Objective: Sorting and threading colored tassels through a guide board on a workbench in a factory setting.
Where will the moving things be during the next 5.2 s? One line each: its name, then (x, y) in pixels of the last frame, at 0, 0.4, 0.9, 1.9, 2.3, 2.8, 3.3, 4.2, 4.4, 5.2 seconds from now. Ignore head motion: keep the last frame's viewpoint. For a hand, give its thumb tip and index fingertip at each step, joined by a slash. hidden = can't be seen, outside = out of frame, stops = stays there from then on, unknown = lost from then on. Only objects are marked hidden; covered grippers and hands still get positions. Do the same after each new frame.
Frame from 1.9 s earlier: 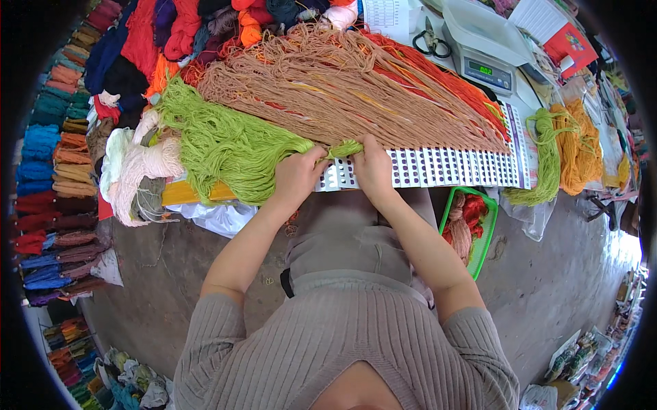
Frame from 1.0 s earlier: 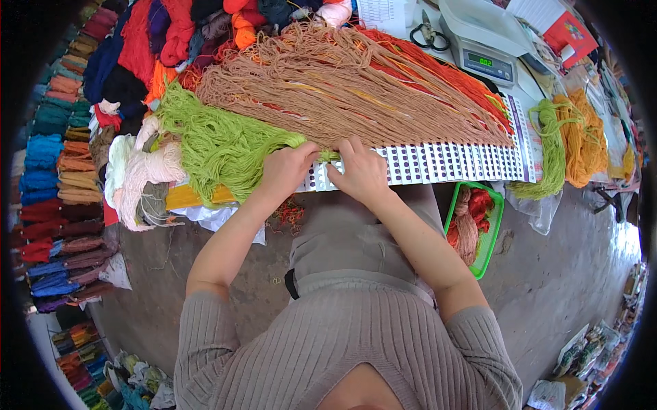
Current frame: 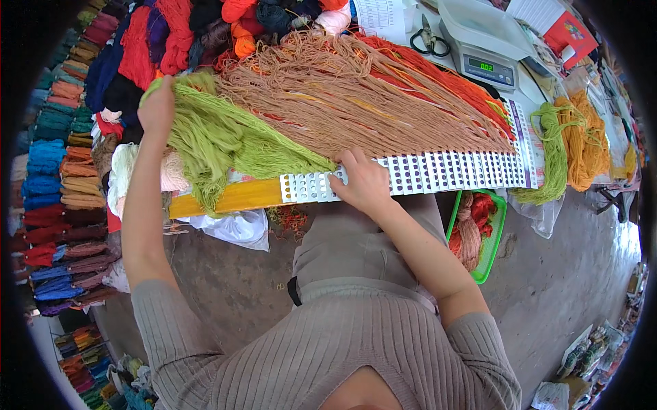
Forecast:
large lime-green yarn bundle: (221, 135) (233, 144) (228, 145) (226, 143) (226, 143) (229, 144) (227, 146) stops
left hand: (167, 91)/(169, 85) (216, 110)/(216, 99) (165, 120)/(161, 105) (267, 135)/(272, 133) (274, 140)/(278, 139) (303, 156)/(301, 151) (295, 150)/(292, 145) (304, 156)/(302, 148) stops
right hand: (333, 177)/(341, 162) (331, 170)/(338, 165) (331, 178)/(343, 174) (330, 178)/(338, 173) (326, 183)/(334, 181) (328, 181)/(338, 174) (327, 184)/(335, 180) (325, 182)/(334, 178) (325, 183)/(333, 181) (334, 179)/(339, 174)

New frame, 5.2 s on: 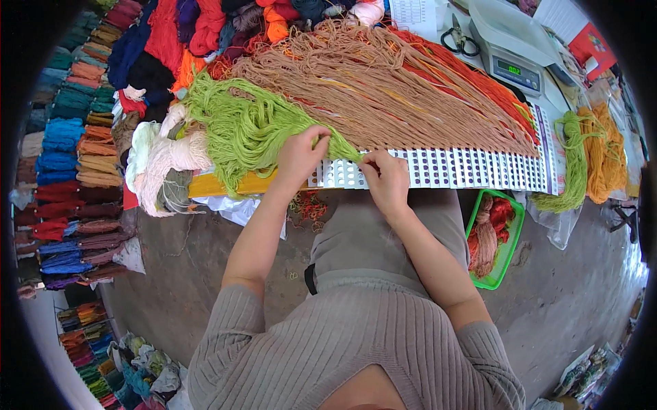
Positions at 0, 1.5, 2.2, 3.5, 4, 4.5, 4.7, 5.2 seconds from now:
large lime-green yarn bundle: (251, 125) (251, 127) (251, 126) (267, 128) (255, 126) stops
left hand: (328, 140)/(327, 134) (330, 146)/(331, 139) (332, 144)/(335, 135) (265, 111)/(263, 106) (322, 139)/(323, 131) (305, 132)/(306, 125) (300, 129)/(301, 123) (327, 137)/(324, 132)
right hand: (362, 166)/(367, 162) (350, 177)/(363, 172) (351, 176)/(362, 172) (352, 168)/(364, 157) (358, 177)/(365, 173) (357, 170)/(364, 167) stops

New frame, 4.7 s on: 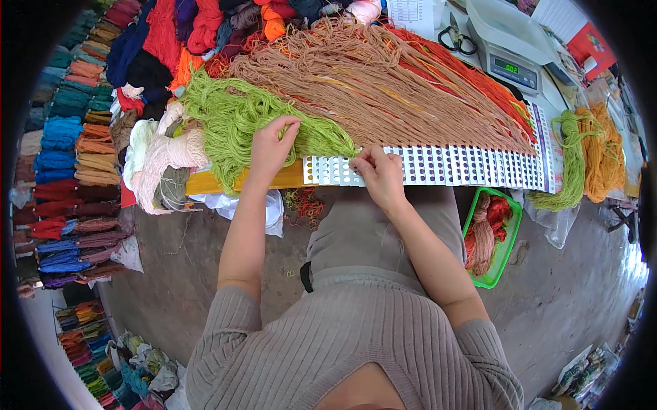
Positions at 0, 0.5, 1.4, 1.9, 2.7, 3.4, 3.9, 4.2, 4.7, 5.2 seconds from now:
left hand: (297, 127)/(297, 120) (323, 135)/(321, 129) (307, 128)/(307, 116) (305, 125)/(304, 120) (334, 149)/(337, 140) (274, 114)/(275, 109) (322, 131)/(321, 127) (323, 136)/(322, 131) (323, 138)/(324, 133) (312, 124)/(308, 120)
right hand: (355, 163)/(361, 164) (354, 163)/(359, 165) (359, 168)/(365, 149) (358, 169)/(364, 153) (358, 168)/(365, 161) (351, 167)/(356, 165) (352, 167)/(355, 167) (353, 167)/(357, 163) (351, 169)/(356, 165) (353, 168)/(363, 150)

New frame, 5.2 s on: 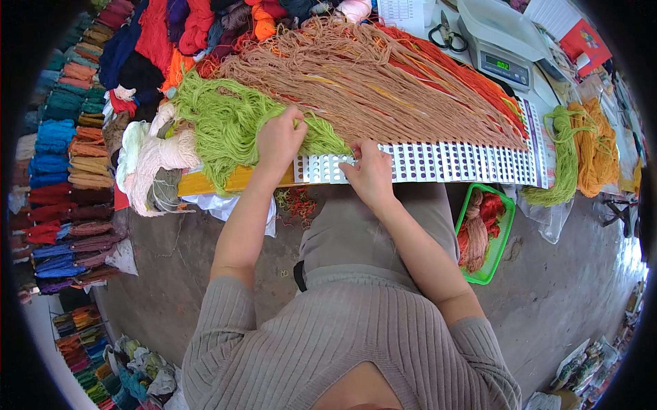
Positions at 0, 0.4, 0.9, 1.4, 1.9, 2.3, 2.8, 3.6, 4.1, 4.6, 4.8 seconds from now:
left hand: (302, 123)/(299, 119) (251, 101)/(248, 97) (308, 125)/(307, 121) (271, 114)/(271, 110) (314, 131)/(314, 123) (308, 128)/(307, 125) (335, 152)/(336, 144) (321, 139)/(323, 130) (262, 106)/(265, 88) (279, 108)/(281, 103) (318, 132)/(316, 128)
right hand: (344, 167)/(354, 148) (343, 166)/(354, 149) (344, 155)/(348, 152) (338, 165)/(345, 165) (339, 166)/(347, 167) (341, 166)/(348, 159) (349, 164)/(357, 143) (349, 165)/(357, 145) (343, 165)/(349, 146) (347, 155)/(356, 152) (347, 155)/(354, 154)

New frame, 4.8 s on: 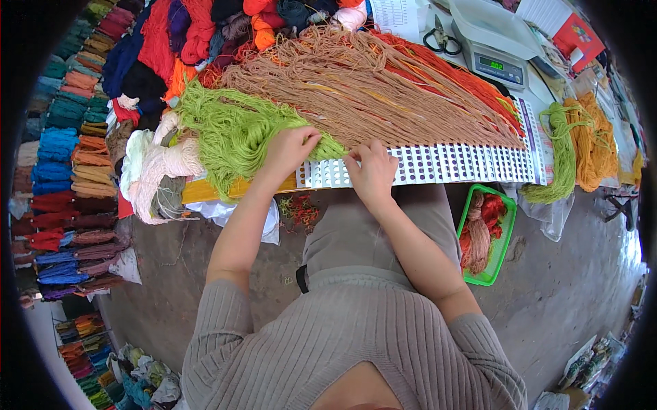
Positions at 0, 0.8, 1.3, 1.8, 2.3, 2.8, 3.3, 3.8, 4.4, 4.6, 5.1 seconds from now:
left hand: (318, 138)/(317, 135) (253, 110)/(257, 105) (260, 115)/(264, 111) (315, 136)/(312, 129) (298, 128)/(298, 119) (302, 130)/(302, 127) (312, 137)/(312, 132) (310, 124)/(307, 117) (243, 92)/(250, 87) (187, 86)/(210, 64) (248, 89)/(278, 89)
right hand: (347, 160)/(354, 158) (343, 161)/(353, 159) (345, 161)/(353, 158) (344, 161)/(350, 160) (344, 163)/(352, 164) (345, 167)/(352, 157) (346, 166)/(352, 152) (349, 167)/(355, 151) (349, 164)/(356, 151) (351, 157)/(358, 149) (327, 130)/(328, 122)

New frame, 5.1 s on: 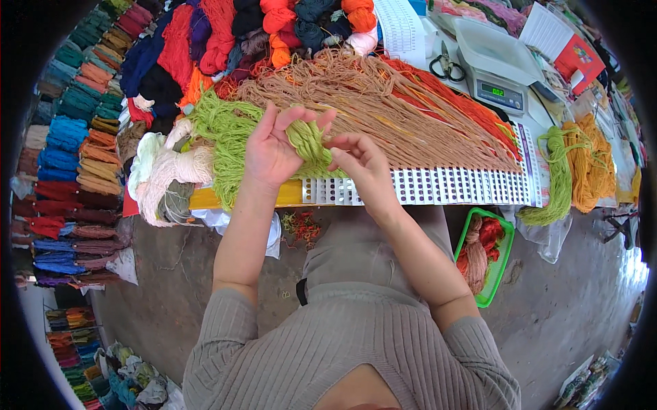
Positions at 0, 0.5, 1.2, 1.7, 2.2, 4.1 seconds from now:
large lime-green yarn bundle: (246, 138) (244, 140) (232, 140) (248, 135) (235, 140) (239, 163)
thin lime-green yarn tassel: hidden (335, 136) (436, 142) (356, 132) (365, 80) (466, 167)
left hand: (265, 107)/(294, 110) (276, 111)/(303, 109) (118, 99)/(126, 85) (302, 107)/(315, 97) (304, 126)/(312, 130) (339, 161)/(344, 166)
right hand: (335, 151)/(336, 143) (349, 147)/(344, 151) (543, 135)/(534, 142) (318, 89)/(319, 79) outside (381, 172)/(382, 166)

